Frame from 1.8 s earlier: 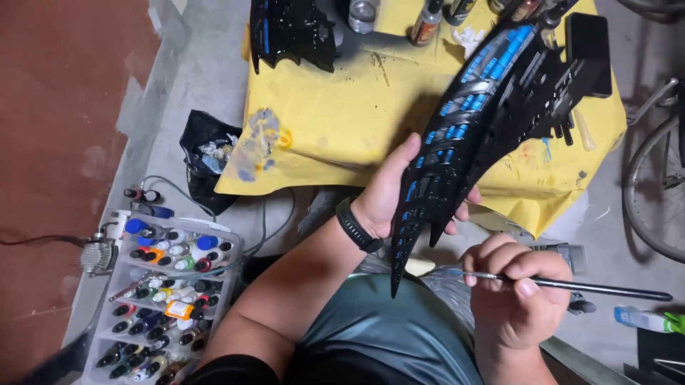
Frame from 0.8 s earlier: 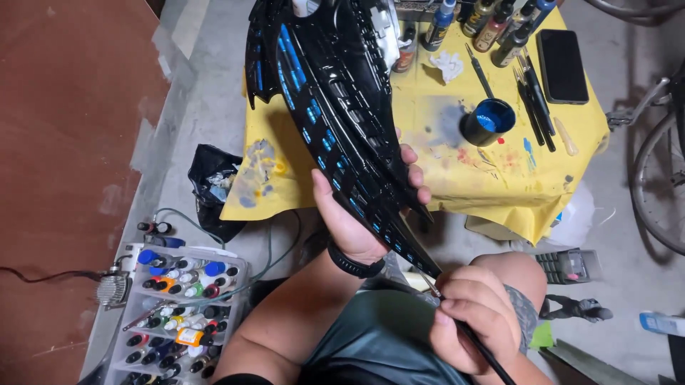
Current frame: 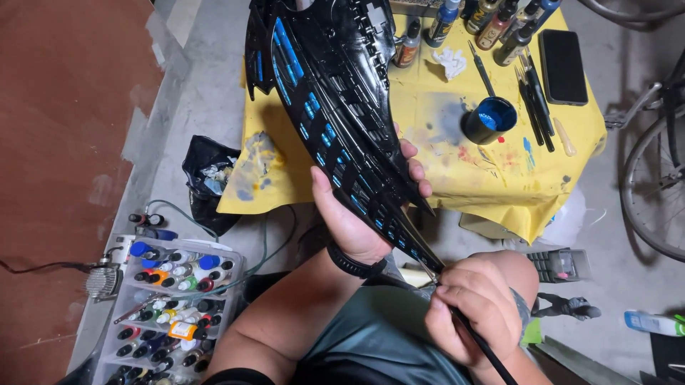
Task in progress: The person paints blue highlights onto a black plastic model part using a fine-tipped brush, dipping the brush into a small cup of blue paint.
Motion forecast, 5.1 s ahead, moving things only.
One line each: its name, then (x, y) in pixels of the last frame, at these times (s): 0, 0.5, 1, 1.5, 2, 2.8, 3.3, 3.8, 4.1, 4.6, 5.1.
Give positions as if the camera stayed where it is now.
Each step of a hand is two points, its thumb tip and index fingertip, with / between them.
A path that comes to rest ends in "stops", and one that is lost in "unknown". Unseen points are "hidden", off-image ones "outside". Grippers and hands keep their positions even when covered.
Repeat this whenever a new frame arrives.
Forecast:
black wing-shaped model part with blue highlights: (342, 113) (344, 112) (345, 111) (346, 110) (350, 94) (333, 75) (331, 77) (332, 74) (332, 70) (329, 71) (313, 71)
fine-tipped paintbrush with long black handle: (469, 329) (470, 327) (470, 326) (471, 324) (609, 221) (534, 117) (526, 118) (575, 116) (593, 122) (593, 126) (575, 212)
left hand: (313, 169)/(395, 134) (314, 169)/(396, 134) (315, 167)/(394, 136) (317, 166)/(396, 135) (317, 144)/(399, 130) (312, 137)/(372, 118) (310, 136)/(372, 121) (311, 133)/(372, 118) (314, 132)/(371, 112) (310, 135)/(371, 117) (294, 129)/(362, 105)
right hand: (434, 297)/(443, 289) (431, 290)/(441, 285) (432, 288)/(442, 285) (434, 287)/(442, 284) (571, 199)/(571, 191) (513, 117)/(516, 116) (508, 119)/(511, 119) (550, 112)/(547, 116) (568, 116)/(567, 120) (568, 120)/(566, 125) (532, 197)/(538, 191)

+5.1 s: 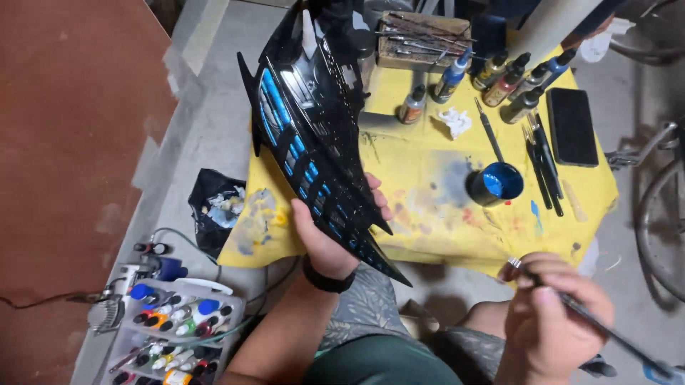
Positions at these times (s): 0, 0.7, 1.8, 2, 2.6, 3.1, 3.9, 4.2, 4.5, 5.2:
black wing-shaped model part with blue highlights: (316, 144) (324, 198) stops
fine-tipped paintbrush with long black handle: (583, 313) outside outside outside outside outside outside stops
left hand: (295, 201)/(364, 177) (280, 248)/(382, 211) (285, 245)/(379, 210) (284, 246)/(378, 207) (281, 247)/(376, 215) (283, 246)/(378, 215) (285, 244)/(377, 213) (284, 242)/(377, 212) (285, 244)/(380, 215) (284, 243)/(376, 206)
right hand: (537, 290)/(544, 282) outside outside outside outside outside outside outside outside outside

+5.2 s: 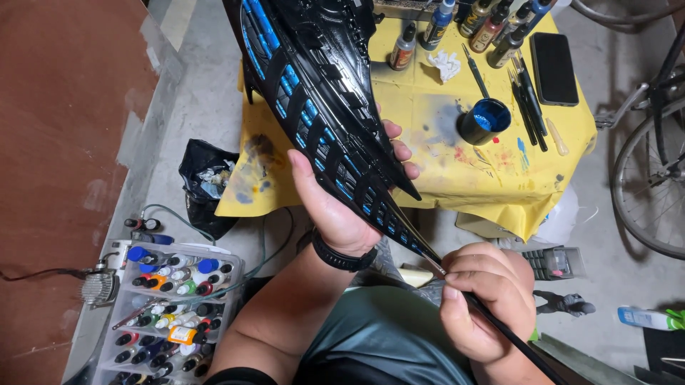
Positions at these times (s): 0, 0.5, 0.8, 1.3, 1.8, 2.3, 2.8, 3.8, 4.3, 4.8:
black wing-shaped model part with blue highlights: (327, 108) (326, 108) (326, 109) (326, 108) (345, 99) (462, 176) (467, 188) stops
fine-tipped paintbrush with long black handle: (488, 314) (484, 314) (484, 313) (486, 315) (532, 314) (502, 288) (480, 288) (471, 288) stops
left hand: (290, 154)/(377, 116) (288, 155)/(375, 120) (289, 155)/(379, 125) (289, 156)/(377, 124) (300, 138)/(390, 127) (427, 144)/(460, 209) (450, 156)/(467, 211) stops
right hand: (449, 284)/(454, 282) (441, 282)/(447, 278) (442, 281)/(446, 277) (445, 282)/(450, 279) (481, 289)/(495, 281) (445, 297)/(438, 280) (419, 287)/(416, 276) (411, 286)/(410, 274) stops

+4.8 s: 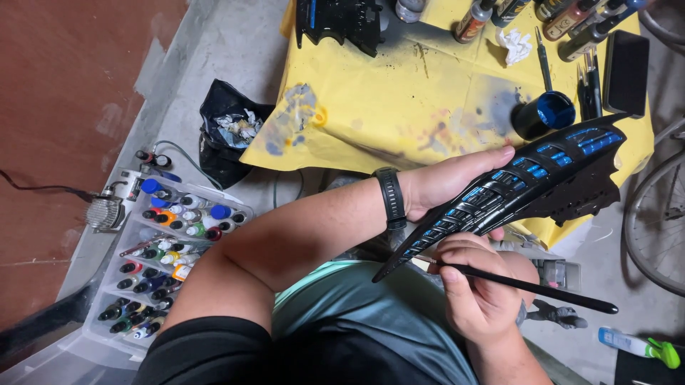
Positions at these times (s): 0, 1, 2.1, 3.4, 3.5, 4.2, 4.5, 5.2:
black wing-shaped model part with blue highlights: (521, 184) (521, 184) (520, 184) (520, 183) (520, 182) (518, 174) (472, 127) (401, 35)
fine-tipped paintbrush with long black handle: (515, 282) (512, 283) (517, 285) (514, 285) (512, 285) (545, 292) outside (609, 113)
left hand: (513, 149)/(514, 208) (512, 150)/(514, 208) (512, 149)/(512, 206) (506, 150)/(510, 208) (507, 149)/(510, 207) (499, 144)/(504, 208) (423, 103)/(471, 161) (353, 97)/(412, 94)
right hand: (449, 269)/(447, 259) (447, 267)/(445, 258) (451, 268)/(448, 260) (450, 268)/(446, 260) (448, 268)/(444, 260) (483, 277)/(472, 270) (681, 257)/(684, 250) (586, 115)/(588, 110)

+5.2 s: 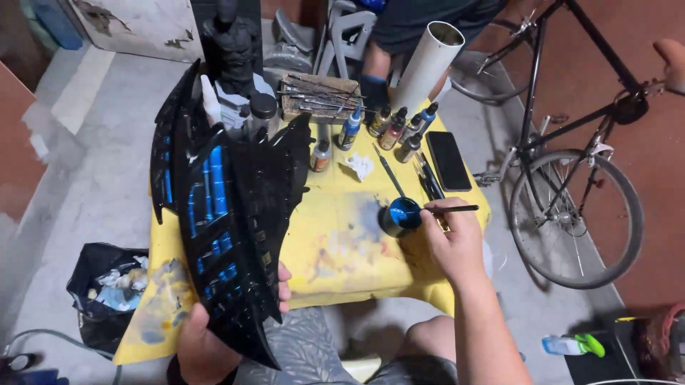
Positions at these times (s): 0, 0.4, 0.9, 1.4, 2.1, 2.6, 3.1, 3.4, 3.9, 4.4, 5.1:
black wing-shaped model part with blue highlights: (238, 225) (233, 221) (297, 197) (377, 266) (334, 240) (184, 259) (197, 261) (206, 258) stops
fine-tipped paintbrush with long black handle: (441, 210) (434, 207) (472, 263) outside outside outside outside outside outside outside outside
left hand: (199, 306)/(268, 264) (190, 306)/(269, 264) (251, 239)/(323, 255) (343, 241)/(391, 295) (287, 257)/(364, 278) (137, 326)/(232, 252) (156, 326)/(251, 262) (168, 318)/(259, 260) (171, 314)/(258, 256) (172, 308)/(256, 259) (174, 305)/(258, 259)
right hand: (427, 215)/(427, 210) (422, 211)/(421, 207) (479, 271)/(469, 256) outside outside outside outside outside outside outside outside

